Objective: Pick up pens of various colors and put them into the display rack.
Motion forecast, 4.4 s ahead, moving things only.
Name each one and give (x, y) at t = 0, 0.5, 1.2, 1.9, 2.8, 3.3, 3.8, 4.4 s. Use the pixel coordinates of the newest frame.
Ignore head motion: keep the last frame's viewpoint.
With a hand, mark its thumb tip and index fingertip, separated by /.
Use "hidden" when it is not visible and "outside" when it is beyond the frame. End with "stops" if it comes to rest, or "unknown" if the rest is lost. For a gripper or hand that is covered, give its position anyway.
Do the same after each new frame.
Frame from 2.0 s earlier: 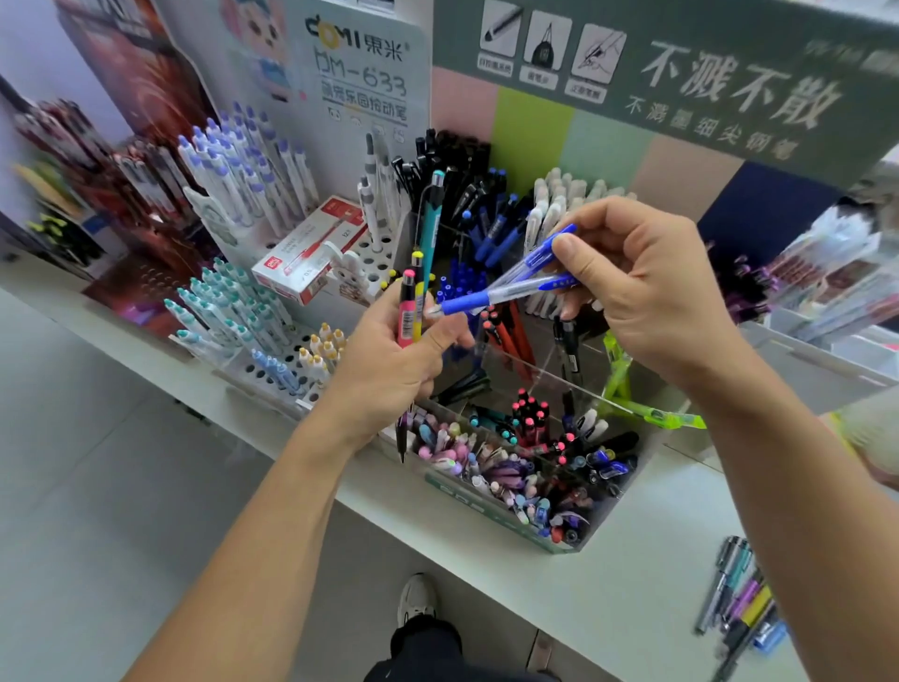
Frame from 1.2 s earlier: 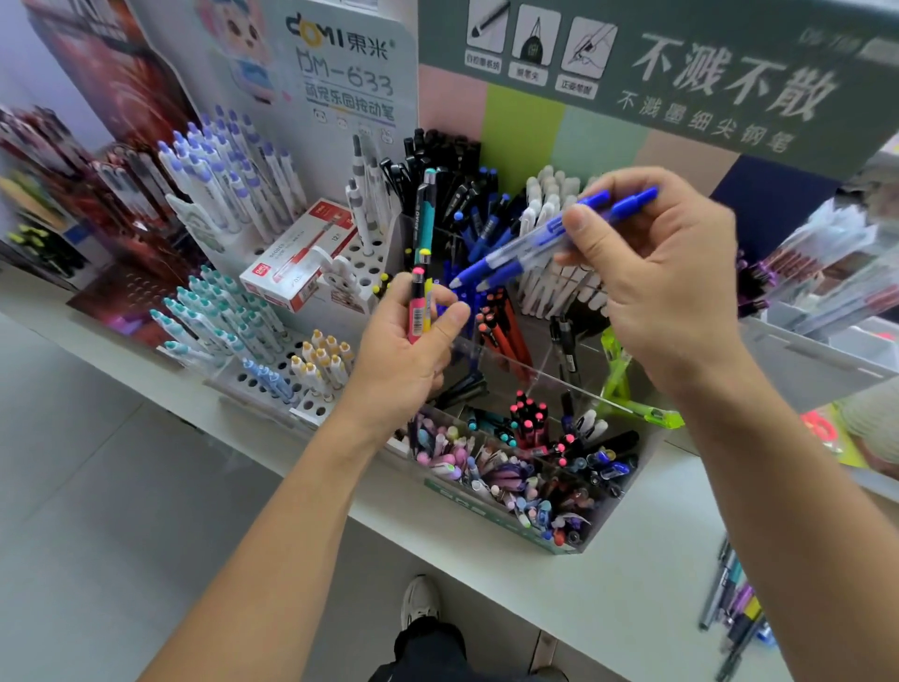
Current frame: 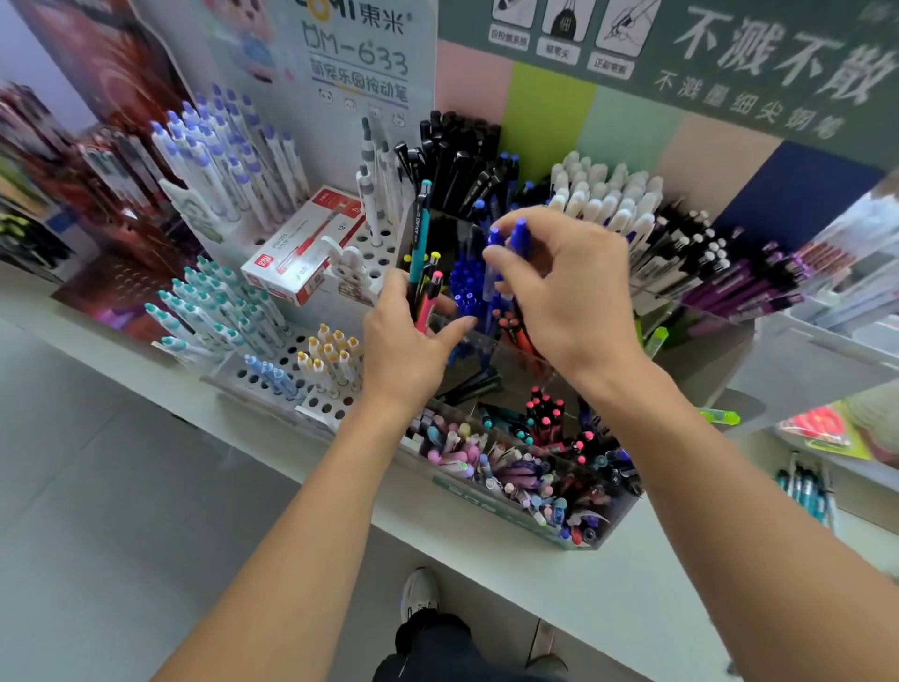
pair of blue and clear pens: (501, 270) (492, 295) (472, 299) hidden hidden hidden hidden hidden
teal and black pen: (419, 242) (419, 238) (431, 298) (556, 375) (627, 444) (480, 283) (455, 338) (490, 360)
yellow and black pen: (428, 278) (427, 273) (426, 370) (436, 370) (590, 392) (475, 243) (419, 277) hidden
pink and black pen: (427, 307) (424, 303) (413, 363) (415, 370) (487, 404) (338, 353) (355, 362) (406, 345)
purple and black pen: hidden hidden (412, 478) (406, 485) (434, 514) (348, 456) (329, 445) (367, 445)
left hand: (474, 314)/(434, 293) (476, 312)/(439, 289) (454, 355)/(447, 387) (452, 398)/(453, 386) (539, 414)/(539, 431) (354, 319)/(361, 346) (377, 319)/(394, 337) (405, 322)/(431, 339)
right hand: (495, 241)/(495, 235) (486, 284)/(505, 223) (497, 292)/(489, 292) (591, 332)/(573, 329) (637, 374)/(624, 368) (512, 201)/(498, 206) (450, 245)/(444, 243) (499, 271)/(481, 280)

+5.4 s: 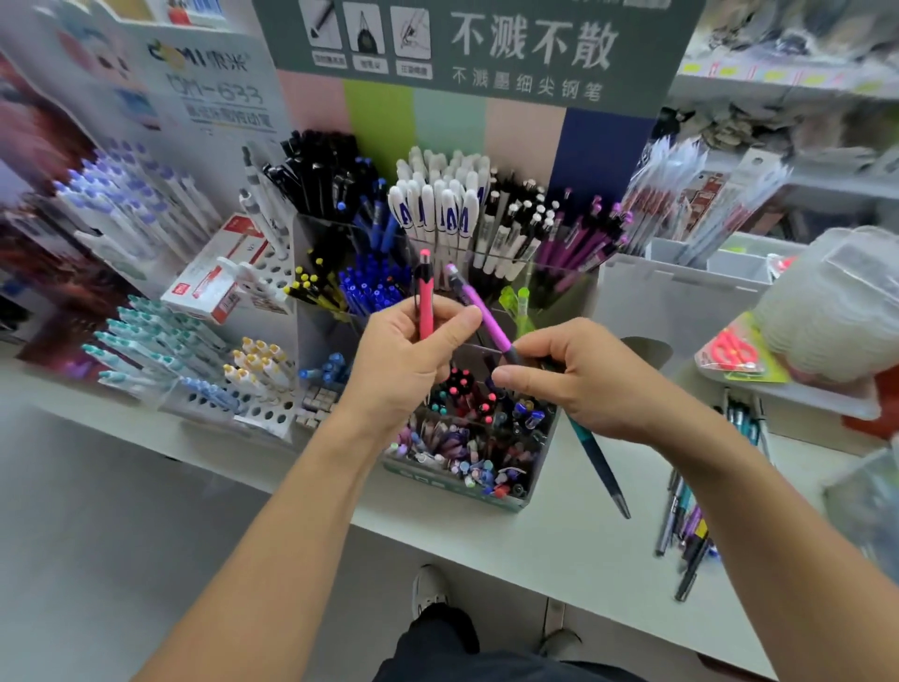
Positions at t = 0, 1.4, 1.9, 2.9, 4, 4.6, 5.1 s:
teal and black pen: (593, 450) (585, 295) hidden hidden hidden hidden hidden
pink and black pen: (426, 309) (433, 313) (428, 318) (353, 363) (468, 388) (469, 388) hidden
purple and black pen: (485, 316) (563, 249) (557, 254) hidden hidden hidden hidden
left hand: (478, 313)/(469, 325) (444, 326)/(432, 301) (434, 325)/(426, 309) (364, 372)/(349, 361) (412, 378)/(414, 364) (412, 394)/(409, 350) (703, 492)/(669, 440)
right hand: (489, 373)/(529, 395) (558, 237)/(576, 230) (561, 232)/(572, 202) (427, 377)/(425, 360) (469, 379)/(495, 399) (491, 393)/(475, 379) (747, 495)/(760, 504)

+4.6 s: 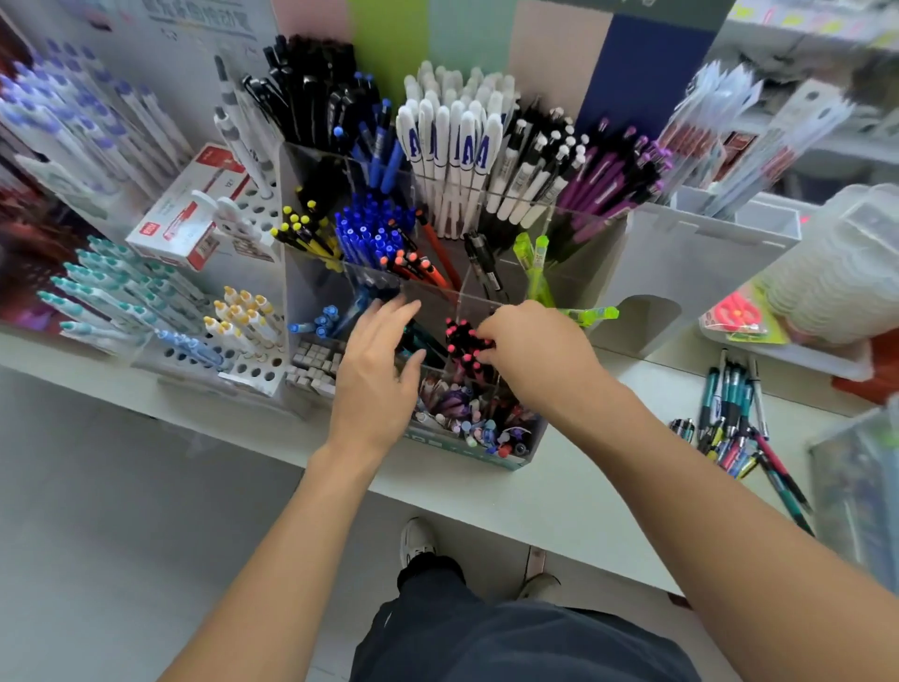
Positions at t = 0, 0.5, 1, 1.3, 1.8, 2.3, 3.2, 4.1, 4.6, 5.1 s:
bunch of assorted pens: (719, 447) (719, 447) (745, 456) (696, 444) (689, 409) (651, 380) (389, 316) (392, 312) (365, 309) (381, 296)
white pen: hidden hidden hidden hidden (693, 356) (652, 327) (538, 152) (530, 351) (525, 350) hidden
black pen: (690, 518) (690, 518) (670, 527) (591, 457) (591, 476) (533, 483) (374, 449) (472, 416) (479, 380) (628, 295)
pair of light blue pens: hidden (734, 497) (735, 466) (698, 454) (694, 383) (657, 367) (409, 283) (387, 289) (359, 297) (377, 284)
yellow and black pens: hidden hidden (715, 439) (679, 447) (677, 388) (630, 359) (396, 284) (371, 264) (320, 277) (350, 265)
pink and black pen: hidden hidden (723, 455) (684, 431) (655, 383) (615, 338) (373, 263) (335, 280) (300, 303) (326, 282)
left hand: (414, 350)/(411, 303) (707, 451)/(674, 400) (723, 495)/(684, 436) (651, 459)/(644, 433) (676, 447)/(667, 433) (663, 407)/(656, 383) (438, 326)/(416, 318) (429, 278)/(421, 279) (377, 260)/(381, 271) (405, 256)/(411, 263)
right hand: (498, 350)/(481, 336) (745, 453)/(757, 462) (756, 470)/(777, 457) (731, 466)/(739, 458) (783, 396)/(764, 392) (682, 280)/(662, 255) (612, 68)/(618, 83) (576, 366)/(554, 376) (509, 373)/(526, 424) (610, 296)/(589, 297)

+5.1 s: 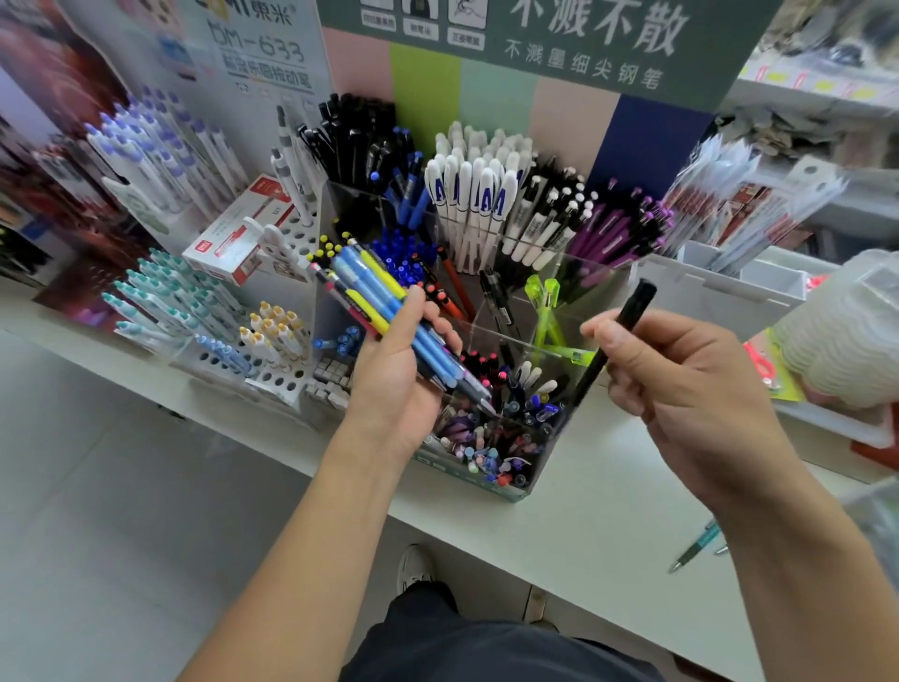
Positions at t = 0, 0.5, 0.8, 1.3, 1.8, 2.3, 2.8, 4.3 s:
bunch of assorted pens: (398, 323) (359, 308) (333, 313) (306, 304) (360, 335) (387, 397) (276, 415) (294, 416)
black pen: (612, 342) (448, 75) (373, 96) (357, 140) hidden hidden hidden hidden
pair of light blue pens: (395, 312) (352, 284) (325, 288) (295, 282) (362, 315) (424, 385) (318, 298) (314, 324)
yellow and black pens: (374, 293) (359, 271) (337, 282) (311, 272) (370, 311) (396, 354) (276, 376) (340, 368)
pink and black pen: (351, 307) (316, 269) (296, 281) (269, 275) (339, 289) (359, 361) (236, 389) (268, 373)
left hand: (423, 289)/(428, 295) (397, 294)/(394, 292) (373, 306)/(363, 303) (348, 293)/(351, 289) (404, 338)/(387, 330) (416, 368)/(425, 386) (296, 384)/(309, 382) (328, 393)/(334, 398)
right hand: (600, 340)/(582, 340) (449, 69)/(454, 52) (369, 80)/(372, 98) (352, 110)/(358, 111) (343, 236)/(398, 251) (456, 320)/(465, 335) (336, 277)/(343, 278) (312, 327)/(329, 348)

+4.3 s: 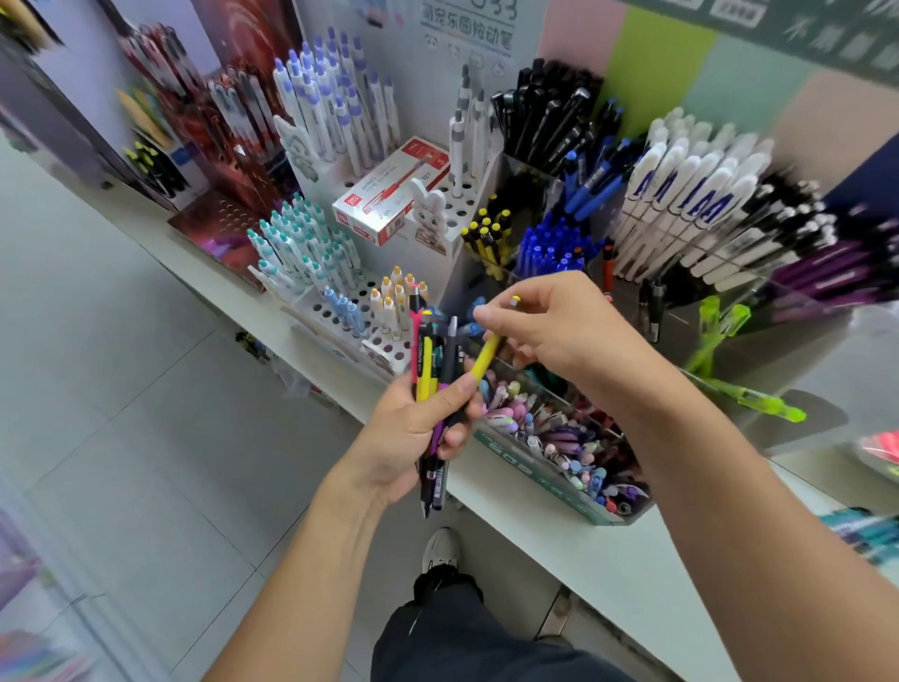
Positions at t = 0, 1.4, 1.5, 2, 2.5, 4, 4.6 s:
bunch of assorted pens: (434, 394) (414, 309) (433, 292) (430, 283) (454, 311) (451, 345) (563, 373)
yellow and black pens: (486, 354) (532, 179) (512, 213) (507, 210) hidden (489, 238) (489, 238)
pink and black pen: (416, 345) (395, 270) (418, 252) (414, 244) (455, 264) (450, 299) (686, 340)
purple and black pen: (435, 433) (422, 304) (443, 284) (440, 273) (467, 309) (440, 390) (557, 385)
grey and black pen: (441, 471) (425, 386) (440, 368) (445, 356) (454, 384) (443, 412) hidden
left hand: (474, 379)/(475, 385) (449, 291)/(445, 284) (469, 279)/(456, 286) (473, 271)/(463, 268) (499, 315)/(486, 295) (477, 329)/(486, 308) (589, 384)/(577, 382)
right hand: (472, 307)/(481, 332) (536, 152)/(538, 155) (520, 190)/(528, 202) (524, 176)/(533, 186) (468, 242)/(478, 242) (515, 213)/(526, 207) (736, 324)/(735, 327)

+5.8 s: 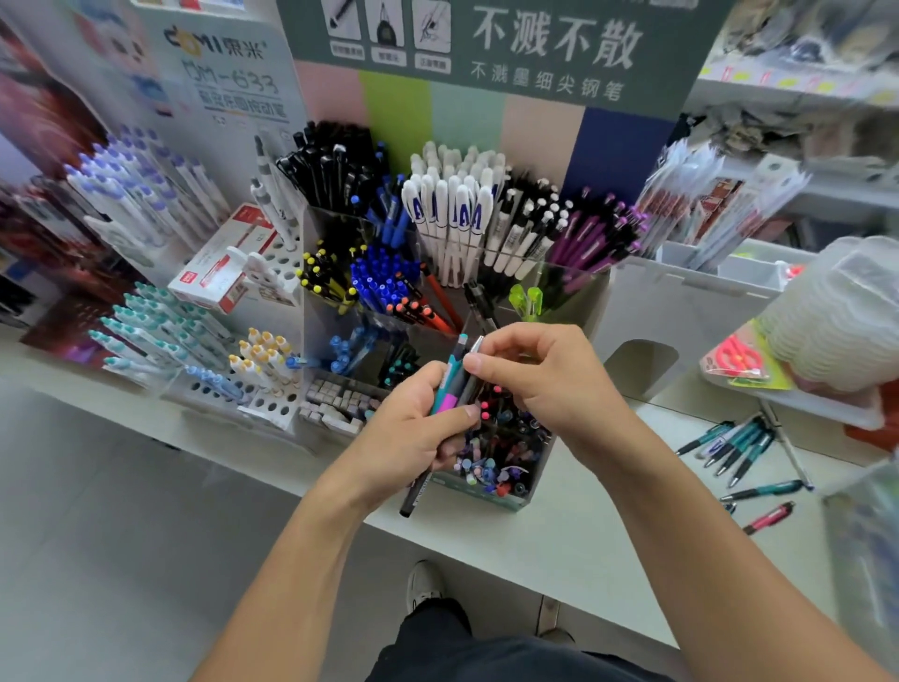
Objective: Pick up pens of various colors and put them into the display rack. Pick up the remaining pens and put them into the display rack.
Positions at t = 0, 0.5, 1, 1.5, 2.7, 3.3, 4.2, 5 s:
bunch of assorted pens: (447, 401) (465, 334) (482, 358) (469, 378) hidden hidden hidden hidden
purple and black pen: (448, 404) (535, 343) (634, 178) (592, 223) (600, 248) hidden hidden hidden
grey and black pen: (428, 471) (474, 364) (492, 373) (476, 393) (587, 361) (536, 406) hidden hidden
teal and black pen: (449, 375) (452, 302) (468, 327) (462, 347) (472, 371) (457, 384) (409, 372) hidden
left hand: (476, 408)/(473, 393) (527, 324)/(513, 327) (488, 333)/(522, 311) (482, 358)/(487, 348) (468, 385)/(496, 384) (447, 409)/(460, 393) (389, 406)/(389, 374) (727, 506)/(701, 463)
right hand: (466, 359)/(473, 366) (570, 384)/(557, 362) (602, 200)/(596, 217) (589, 189)/(592, 175) (631, 340)/(627, 335) (581, 416)/(528, 360) (409, 373)/(422, 361) (712, 542)/(747, 578)

